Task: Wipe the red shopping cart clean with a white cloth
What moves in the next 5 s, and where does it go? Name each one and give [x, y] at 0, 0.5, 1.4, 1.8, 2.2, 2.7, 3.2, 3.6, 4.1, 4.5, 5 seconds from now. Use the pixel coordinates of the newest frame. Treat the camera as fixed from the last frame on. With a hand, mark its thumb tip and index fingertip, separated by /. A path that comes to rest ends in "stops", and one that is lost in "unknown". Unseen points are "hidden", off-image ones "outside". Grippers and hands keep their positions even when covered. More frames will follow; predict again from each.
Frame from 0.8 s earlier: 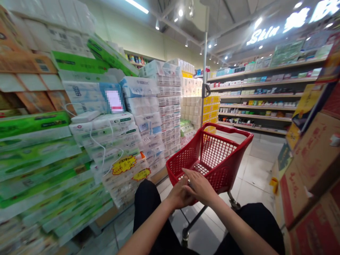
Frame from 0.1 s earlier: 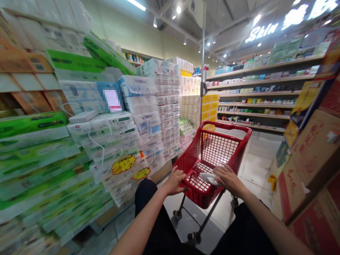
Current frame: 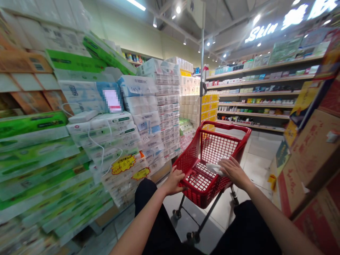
red shopping cart: [211, 161] [211, 161] [207, 157] [202, 160] [201, 161] [201, 161] [199, 160] [196, 160] [194, 160] [196, 161] [197, 161]
white cloth: [215, 169] [206, 176] [199, 186] [209, 187] [204, 187] [208, 189] [208, 186] [208, 178] [224, 177] [215, 172] [205, 169]
left hand: [189, 189]/[185, 182] [187, 189]/[182, 180] [199, 189]/[197, 179] [195, 192]/[198, 180] [196, 191]/[194, 176] [201, 192]/[204, 177] [201, 180]/[199, 168] [208, 179]/[204, 168] [193, 168]/[192, 159] [193, 166]/[189, 163] [192, 167]/[190, 164]
right hand: [222, 170]/[217, 165] [211, 179]/[208, 173] [200, 185]/[201, 185] [216, 190]/[212, 182] [206, 188]/[206, 187] [210, 190]/[210, 188] [210, 185]/[211, 186] [210, 177]/[213, 179] [225, 178]/[226, 177] [215, 172]/[216, 171] [212, 173]/[210, 169]

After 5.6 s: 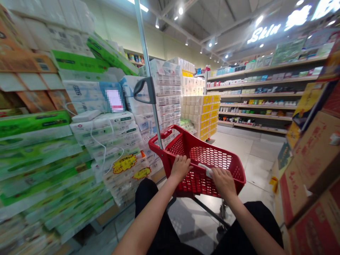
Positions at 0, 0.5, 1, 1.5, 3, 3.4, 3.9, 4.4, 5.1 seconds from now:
red shopping cart: [198, 162] [199, 163] [195, 159] [194, 160] [194, 159] [194, 157] [191, 159] stops
white cloth: [208, 171] [210, 171] [214, 173] [211, 180] [208, 182] [202, 181] [199, 183] [202, 180] [201, 167]
left hand: [193, 166]/[190, 163] [193, 166]/[191, 164] [189, 160]/[188, 157] [199, 169]/[198, 169] [201, 189]/[191, 182] [197, 186]/[197, 181] [191, 189]/[191, 183] [195, 187]/[192, 185] [193, 188]/[188, 183]
right hand: [211, 173]/[211, 172] [217, 176]/[215, 172] [221, 178]/[220, 176] [217, 185]/[213, 179] [216, 185]/[212, 178] [207, 184]/[204, 179] [209, 187]/[203, 182] [211, 180]/[204, 176] [209, 167]/[204, 163]

